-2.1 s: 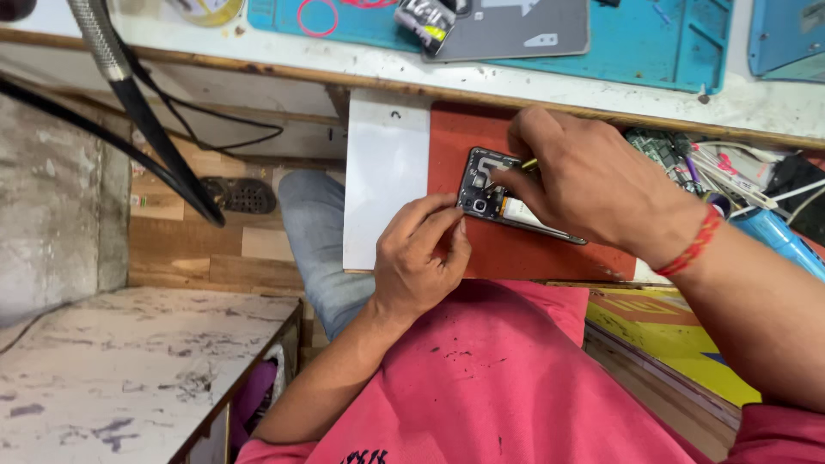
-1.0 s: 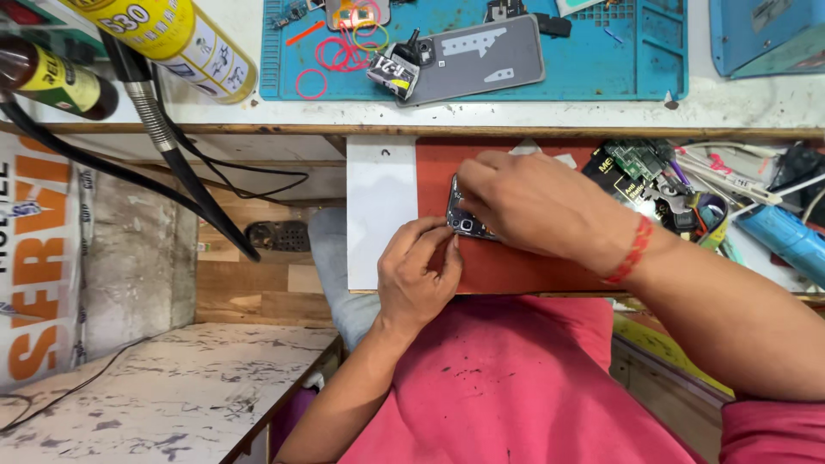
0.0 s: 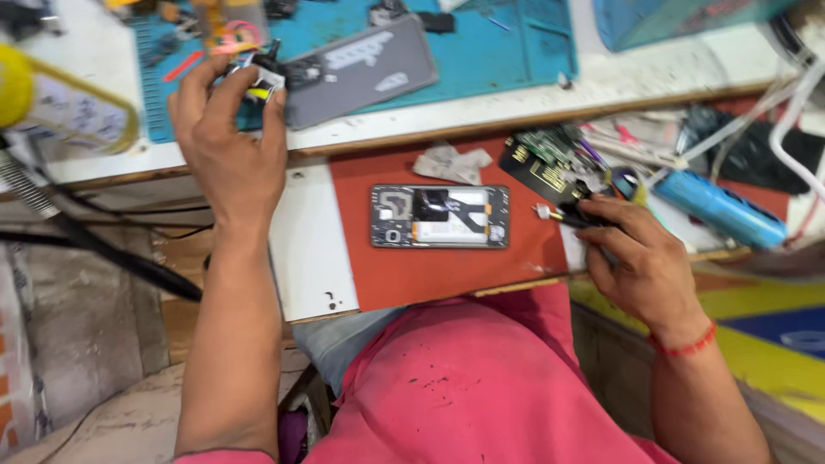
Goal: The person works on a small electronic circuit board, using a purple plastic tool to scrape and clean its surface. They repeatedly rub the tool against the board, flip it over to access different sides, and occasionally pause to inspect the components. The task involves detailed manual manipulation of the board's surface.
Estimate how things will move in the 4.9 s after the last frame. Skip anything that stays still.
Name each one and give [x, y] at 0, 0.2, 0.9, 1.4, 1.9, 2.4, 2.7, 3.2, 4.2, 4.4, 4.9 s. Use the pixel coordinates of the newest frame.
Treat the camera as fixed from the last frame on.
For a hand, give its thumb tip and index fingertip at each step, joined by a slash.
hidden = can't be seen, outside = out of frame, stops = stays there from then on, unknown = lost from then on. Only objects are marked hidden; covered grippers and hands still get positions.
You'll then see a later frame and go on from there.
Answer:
opened smartphone body: [438, 217] [438, 217] [438, 217] [432, 240] [431, 236] [432, 232] [445, 229] [452, 232] [446, 265] [430, 260] [398, 251]
grey phone back cover: [357, 71] [357, 71] [463, 126] [448, 209] [426, 226] [427, 224] [442, 221] [451, 238] [440, 272] [423, 265] [391, 255]
yellow and black screwdriver: [576, 218] [593, 221] [589, 228] stops
crumpled P-21 glue tube: [263, 82] [223, 55] [206, 65] stops
left hand: [276, 105]/[255, 79] [314, 88]/[267, 42] [434, 133]/[410, 133] [380, 225]/[374, 200] [385, 232]/[368, 215] [389, 237]/[383, 190] [408, 248]/[394, 179] [413, 254]/[399, 238] [429, 279]/[437, 263] [414, 275]/[422, 253] [363, 242]/[374, 226]
right hand: [590, 242]/[583, 234] [572, 218]/[575, 192] [484, 170]/[477, 139] [467, 248]/[452, 197] [441, 269]/[430, 218] [444, 260]/[435, 202] [468, 226]/[459, 161] [484, 236]/[485, 217] [464, 236]/[450, 223] [433, 272]/[434, 214] [420, 286]/[430, 271]

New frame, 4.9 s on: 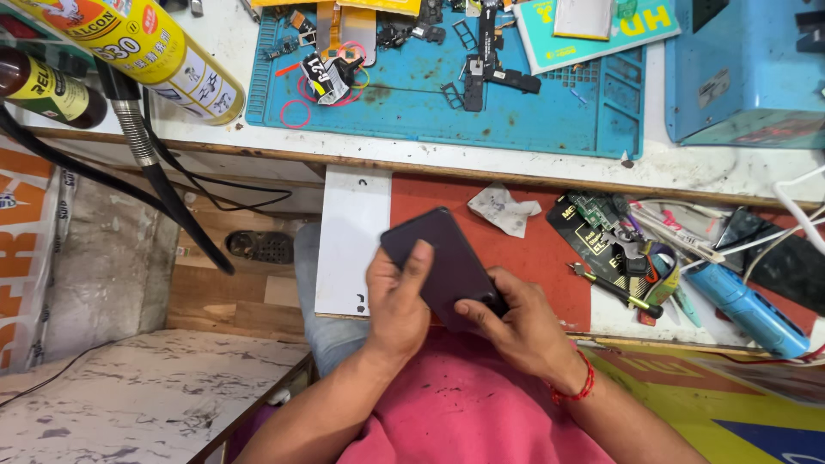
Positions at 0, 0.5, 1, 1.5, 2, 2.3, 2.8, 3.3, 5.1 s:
opened smartphone body: [442, 271] [428, 263] [358, 266] [377, 284] [374, 285] [460, 283] [400, 214] hidden hidden
grey phone back cover: [442, 271] [430, 262] [367, 261] [387, 280] [380, 281] [462, 280] [404, 209] outside hidden
pink rubber band: [295, 113] [295, 113] [291, 112] [365, 186] [447, 268] [434, 291] [411, 193] outside hidden
left hand: [426, 251]/[437, 240] [426, 274]/[436, 257] [367, 267]/[377, 248] [383, 283]/[392, 265] [375, 283]/[388, 254] [436, 308]/[433, 278] [395, 218]/[406, 180] unknown
right hand: [460, 306]/[471, 295] [457, 285]/[455, 261] [293, 147]/[288, 132] [418, 233]/[418, 238] [499, 273]/[496, 271] [491, 330]/[460, 313] [503, 225]/[510, 221] [468, 234]/[478, 231] [479, 314]/[498, 307]

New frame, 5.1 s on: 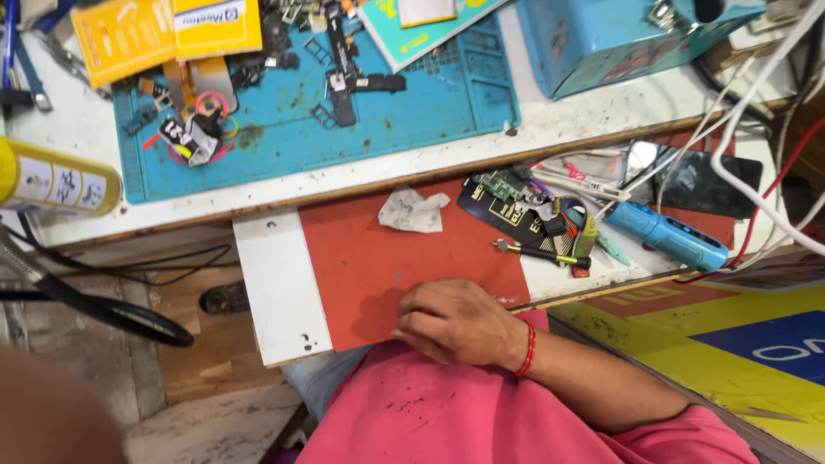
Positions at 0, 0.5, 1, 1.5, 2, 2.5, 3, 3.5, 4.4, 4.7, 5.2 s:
small green circuit board: [500, 186] [505, 186] [503, 186] [431, 262] [371, 283] [356, 255] [373, 246] [352, 235] stops
purple toothbrush: [539, 188] [512, 213] [483, 240] [453, 268] [383, 281] [417, 222] [607, 127] [402, 179] [390, 207] [387, 248] [396, 230]
crumpled white tissue: [412, 210] [412, 210] [412, 210] [412, 210] [412, 210] [379, 215] [566, 147] [570, 170] stops
right hand: [400, 331]/[415, 321] [504, 204]/[514, 176] [516, 207]/[523, 197] [463, 274]/[467, 275] [413, 298]/[396, 270] [420, 239]/[416, 199] [579, 159]/[612, 122] [445, 216]/[411, 185] [433, 243]/[399, 212] [434, 271]/[394, 243] [436, 264]/[391, 235]

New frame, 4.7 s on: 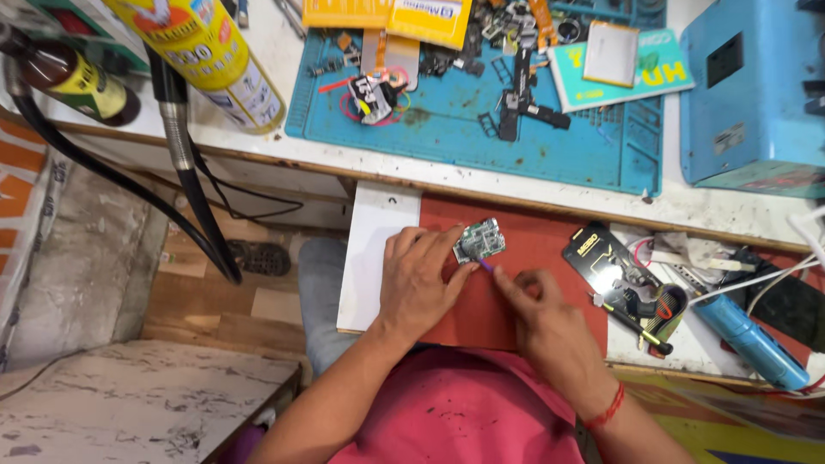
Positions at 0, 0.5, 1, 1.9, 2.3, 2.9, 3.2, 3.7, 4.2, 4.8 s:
purple toothbrush: [487, 267] [505, 252] [487, 262] [493, 263] [490, 268] [505, 252] [483, 263] [502, 252] [511, 236] [488, 267]
left hand: [473, 268]/[461, 228] [473, 268]/[462, 228] [476, 265]/[467, 228] [467, 275]/[462, 242] [469, 278]/[463, 244] [469, 279]/[464, 245] [469, 282]/[463, 240] [469, 279]/[464, 240] [468, 273]/[461, 252] [471, 270]/[460, 225]

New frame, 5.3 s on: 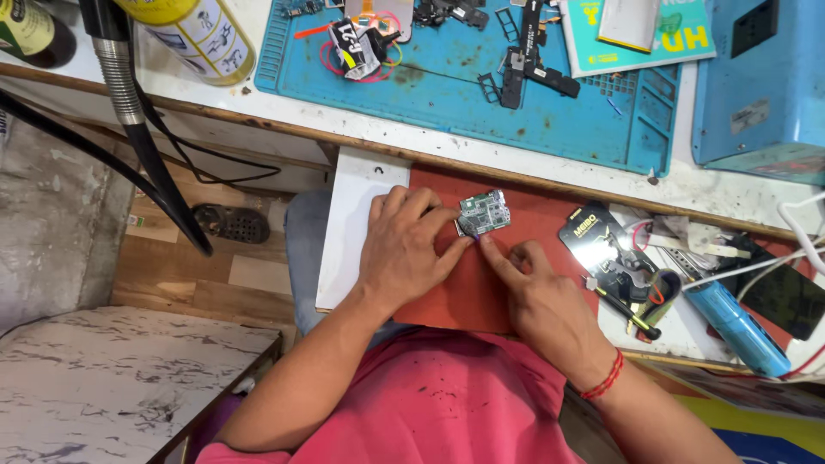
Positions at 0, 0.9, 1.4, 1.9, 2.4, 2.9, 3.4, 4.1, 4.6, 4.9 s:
small green circuit board: [483, 213] [479, 207] [483, 208] [480, 209] [479, 211] [477, 207] [514, 208] [460, 214] [461, 221] [459, 230]
purple toothbrush: [477, 237] [478, 234] [474, 232] [484, 227] [498, 210] [501, 205] [493, 238] [536, 236] [485, 247] [465, 242]
left hand: [466, 244]/[454, 218] [467, 245]/[454, 199] [466, 245]/[453, 199] [463, 242]/[456, 201] [461, 244]/[459, 194] [471, 240]/[469, 191] [485, 221]/[506, 183] [464, 213]/[438, 199] [469, 249]/[444, 215] [462, 256]/[442, 224]
right hand: [529, 273]/[496, 228] [522, 275]/[491, 231] [524, 273]/[487, 227] [529, 264]/[492, 219] [529, 257]/[501, 211] [531, 259]/[502, 210] [534, 283]/[500, 237] [564, 283]/[545, 243] [531, 298]/[499, 245] [509, 285]/[477, 238]

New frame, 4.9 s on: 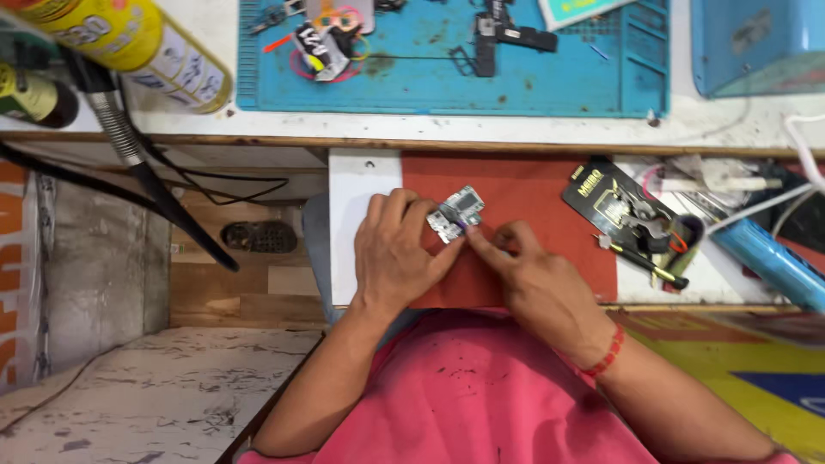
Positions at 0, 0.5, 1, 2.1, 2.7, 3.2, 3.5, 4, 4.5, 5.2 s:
small green circuit board: [455, 214] [452, 223] [454, 230] [456, 226] [454, 227] [465, 223] [460, 223] [458, 223] [459, 220] [457, 247]
purple toothbrush: [464, 226] [467, 242] [461, 240] [469, 243] [476, 225] [483, 242] [474, 241] [489, 214] [480, 224] [459, 252]
left hand: [461, 240]/[437, 210] [456, 253]/[435, 217] [456, 255]/[436, 215] [456, 252]/[437, 215] [453, 250]/[435, 212] [441, 228]/[421, 243] [463, 248]/[440, 213] [457, 248]/[441, 208] [458, 250]/[439, 207] [461, 273]/[440, 241]
right hand: [514, 263]/[475, 220] [517, 281]/[480, 240] [506, 277]/[470, 236] [519, 269]/[481, 230] [522, 262]/[486, 219] [529, 282]/[493, 236] [525, 282]/[483, 236] [532, 267]/[488, 225] [530, 251]/[487, 214] [513, 258]/[466, 245]

